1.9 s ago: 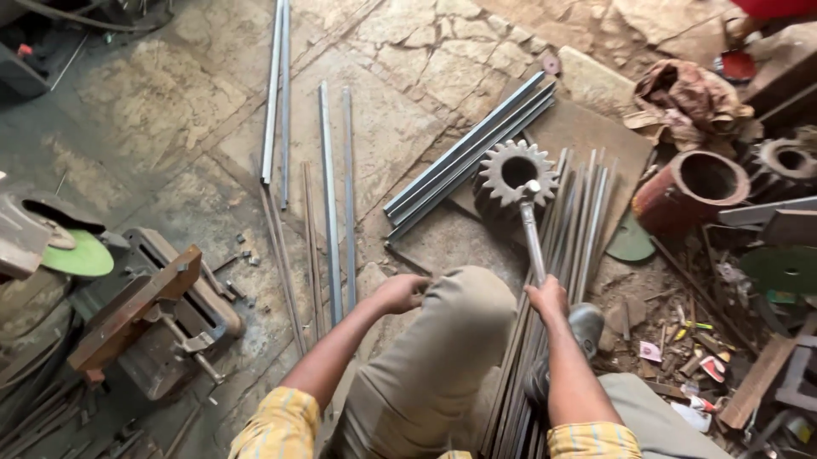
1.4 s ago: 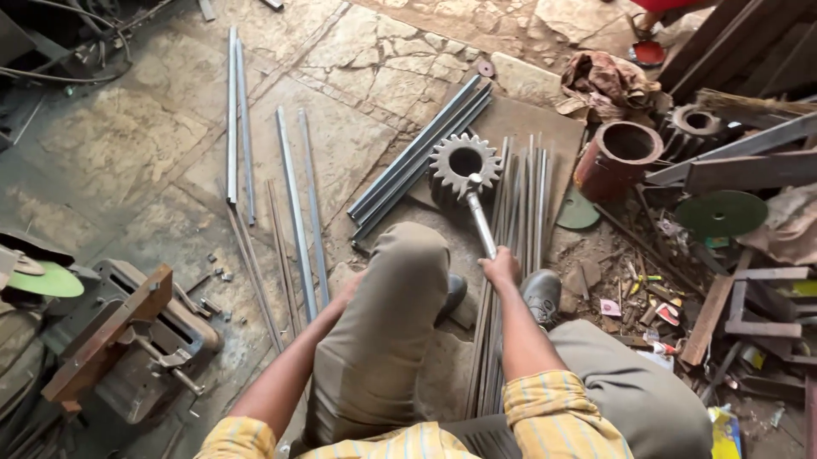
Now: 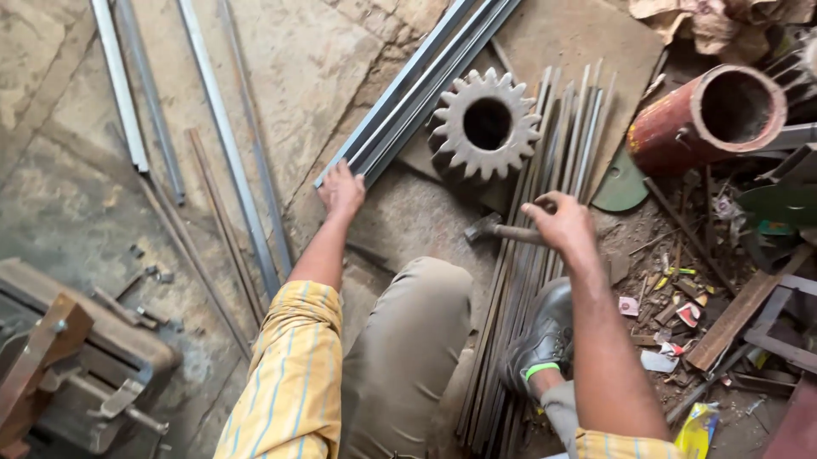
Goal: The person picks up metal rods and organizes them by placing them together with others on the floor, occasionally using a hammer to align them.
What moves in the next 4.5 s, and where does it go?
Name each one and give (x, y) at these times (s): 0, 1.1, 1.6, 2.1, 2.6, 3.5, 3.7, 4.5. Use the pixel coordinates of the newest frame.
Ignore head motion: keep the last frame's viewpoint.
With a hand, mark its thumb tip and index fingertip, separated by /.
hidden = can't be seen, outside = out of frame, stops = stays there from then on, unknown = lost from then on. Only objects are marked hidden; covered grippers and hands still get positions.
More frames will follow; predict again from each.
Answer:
metal-handled hammer: (513, 233) (511, 250) (514, 250) (514, 247) (513, 250) (513, 252) (514, 254) (500, 269)
grey steel angle bar: (428, 85) (473, 84) (492, 104) (486, 111) (485, 112) (576, 97) (577, 88) (475, 118)
left hand: (362, 177)/(345, 160) (424, 192)/(406, 200) (430, 215)/(416, 218) (416, 231)/(403, 228) (417, 222)/(405, 225) (581, 156)/(605, 138) (586, 145)/(618, 125) (425, 225)/(421, 221)
right hand: (526, 209)/(540, 202) (506, 243)/(524, 239) (517, 245)/(532, 242) (522, 242)/(535, 241) (522, 242)/(535, 242) (524, 240)/(539, 241) (525, 242)/(538, 245) (506, 302)/(509, 290)

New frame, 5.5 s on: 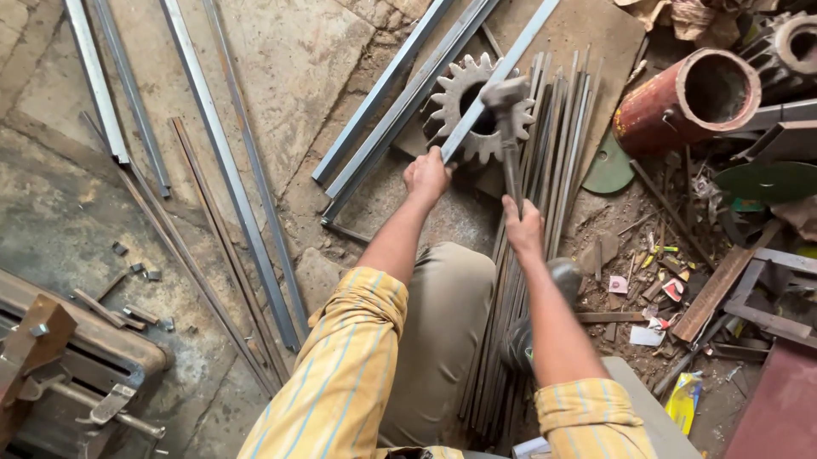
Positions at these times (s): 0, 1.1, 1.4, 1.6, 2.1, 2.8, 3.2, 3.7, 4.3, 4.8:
metal-handled hammer: (509, 153) (515, 187) (518, 219) (512, 225) (519, 239) (519, 192) (520, 184) (714, 91) (541, 138) (505, 181)
grey steel angle bar: (495, 79) (479, 105) (555, 93) (584, 69) (599, 64) (504, 79) (455, 152) (461, 131) (431, 200) (487, 93)
left hand: (455, 171)/(440, 165) (438, 200)/(433, 211) (543, 153)/(566, 166) (592, 123)/(633, 117) (604, 106)/(634, 107) (468, 161)/(462, 171) (397, 265)/(378, 256) (369, 223)/(366, 218) (358, 258)/(356, 250) (425, 218)/(416, 226)
right hand: (525, 187)/(516, 204) (509, 229)/(512, 245) (508, 229)/(511, 246) (506, 229)/(510, 244) (509, 235)/(506, 247) (508, 232)/(510, 248) (509, 227)/(512, 239) (656, 162)/(607, 178) (529, 190)/(528, 206) (502, 221)/(504, 233)

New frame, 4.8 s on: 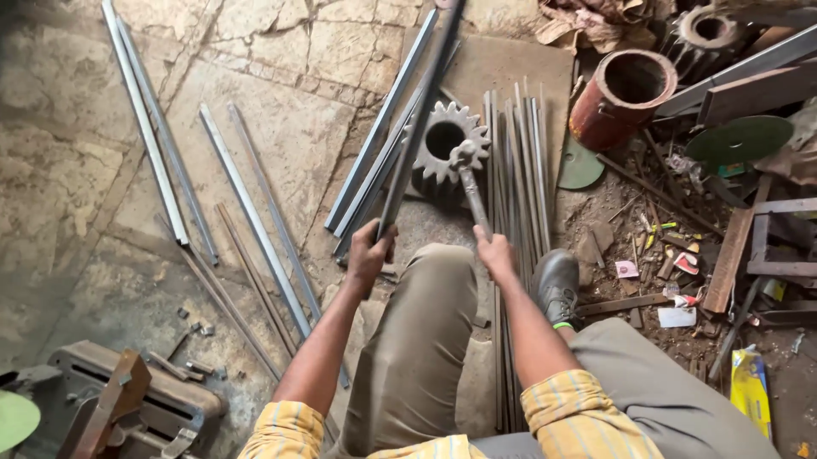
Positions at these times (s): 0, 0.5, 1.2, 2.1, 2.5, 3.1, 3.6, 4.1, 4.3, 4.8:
metal-handled hammer: (474, 195) (472, 199) (476, 196) (481, 227) (486, 236) (482, 232) (500, 160) (510, 117) (513, 101) (484, 191)
grey steel angle bar: (419, 121) (392, 23) (443, 141) (465, 107) (472, 94) (464, 88) (428, 139) (415, 174) (412, 191) (412, 163)
left hand: (395, 228)/(392, 237) outside (416, 132)/(437, 129) (469, 150)/(500, 143) (480, 125)/(521, 112) (465, 114)/(515, 125) (429, 195)/(427, 212) (370, 308)/(370, 295) (365, 330)/(366, 318) (392, 253)/(391, 260)
right hand: (478, 229)/(487, 242) (475, 226)/(486, 240) (479, 222)/(485, 245) (478, 231)/(483, 255) (481, 234)/(482, 256) (477, 232)/(481, 255) (508, 201)/(497, 227) (591, 108)/(567, 114) (485, 172)/(499, 186) (489, 219)/(496, 244)

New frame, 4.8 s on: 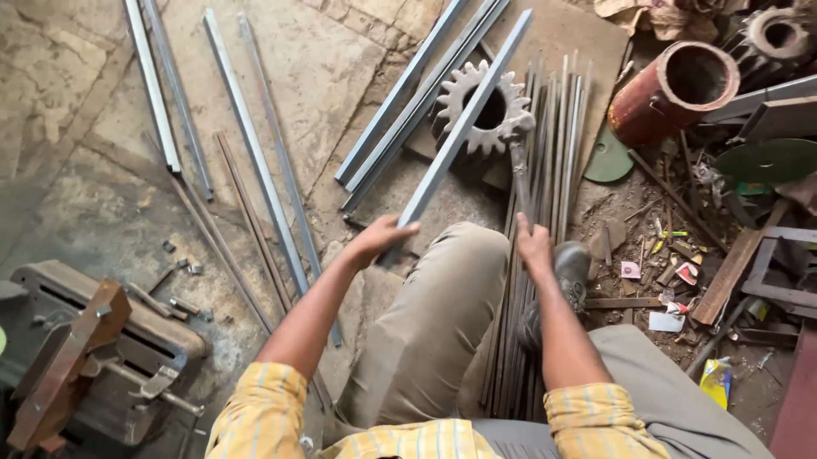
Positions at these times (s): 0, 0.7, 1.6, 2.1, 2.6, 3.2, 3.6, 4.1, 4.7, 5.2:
metal-handled hammer: (521, 179) (517, 216) (521, 179) (766, 23) (551, 128) (506, 173) (510, 177) (510, 178) (517, 193) (534, 264)
grey steel angle bar: (460, 134) (561, 81) (481, 128) (415, 170) (408, 178) (485, 85) (487, 93) (503, 90) (510, 93) (494, 119)
left hand: (418, 227)/(413, 234) (567, 119)/(600, 106) (476, 171)/(464, 179) (340, 247)/(337, 227) (338, 263)/(335, 241) (446, 188)/(435, 164) (447, 193)/(434, 170) (451, 205)/(436, 193) (446, 208)/(431, 197) (419, 233)/(409, 226)
right hand: (520, 210)/(520, 237) (511, 231)/(514, 239) (538, 211)/(516, 239) (792, 103)/(725, 103) (530, 186)/(524, 206) (510, 212)/(511, 237) (513, 216)/(509, 244) (515, 216)/(510, 247) (520, 232)/(512, 258) (516, 297)/(527, 301)

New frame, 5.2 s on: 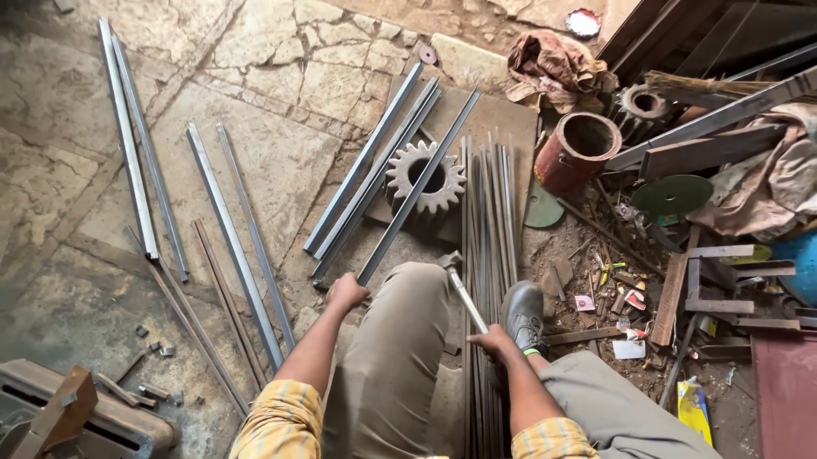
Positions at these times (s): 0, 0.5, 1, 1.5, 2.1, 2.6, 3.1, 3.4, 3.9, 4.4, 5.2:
metal-handled hammer: (467, 300) (448, 296) (446, 294) (439, 291) (478, 305) (478, 305) (478, 305) (478, 305) (478, 305) (463, 295) (415, 247)
grey steel angle bar: (417, 187) (391, 202) (371, 213) (204, 233) (149, 189) stops
grey steel angle bar with rusty tip: (259, 252) (259, 252) (259, 252) (259, 252) (259, 252) (259, 252) (259, 252) (259, 252) (259, 252) (245, 246) (236, 244)
left hand: (366, 292)/(358, 288) (374, 288)/(361, 292) (352, 315)/(349, 332) (233, 308)/(239, 329) (279, 266)/(257, 257) (330, 275)/(313, 268) (329, 271)/(310, 266) (329, 269)/(308, 262) (291, 295)/(267, 297) (280, 325)/(258, 324) (269, 279)/(248, 279)
right hand: (462, 336)/(474, 339) (461, 292)/(467, 283) (463, 287)/(468, 284) (465, 293)/(467, 280) (502, 256)/(510, 252) outside outside outside (498, 267)/(502, 267) (501, 323)/(509, 307) (460, 253)/(470, 249)

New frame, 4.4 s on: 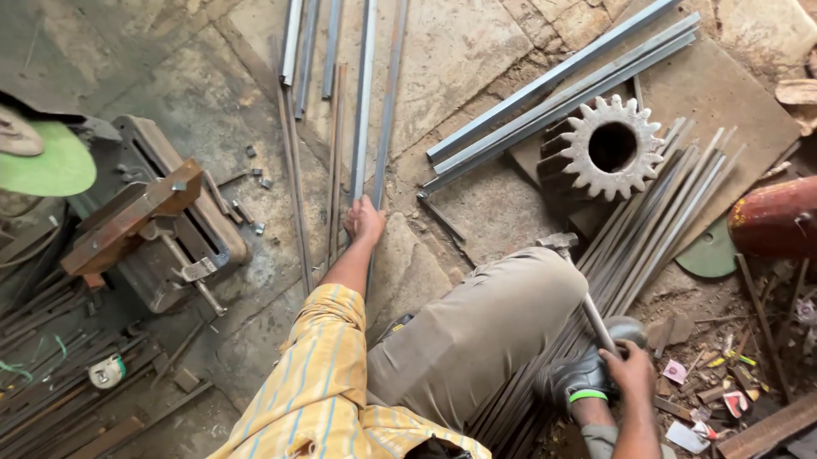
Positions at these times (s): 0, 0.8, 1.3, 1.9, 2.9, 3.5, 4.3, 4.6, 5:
metal-handled hammer: (591, 310) (599, 251) (597, 258) (608, 291) (579, 273) outside (629, 209) (633, 258) (647, 267)
grey steel angle bar with rusty tip: (387, 115) (386, 113) (375, 133) (387, 204) (441, 232) (447, 216) (456, 222) (459, 223) (563, 178)
left hand: (384, 212)/(367, 199) (398, 165)/(380, 154) (370, 185)/(363, 176) (384, 234)/(373, 243) (387, 274)/(367, 297) (379, 255)/(349, 274) (389, 258)/(358, 273) (392, 286)/(372, 292) (528, 222)/(524, 193)
right hand: (597, 346)/(615, 336) (618, 265)/(630, 266) (606, 279)/(615, 279) (594, 305)/(601, 291) (537, 327)/(540, 318) (746, 206)/(716, 193) (603, 247)/(606, 251) (605, 288)/(611, 291) (614, 294)/(612, 300)

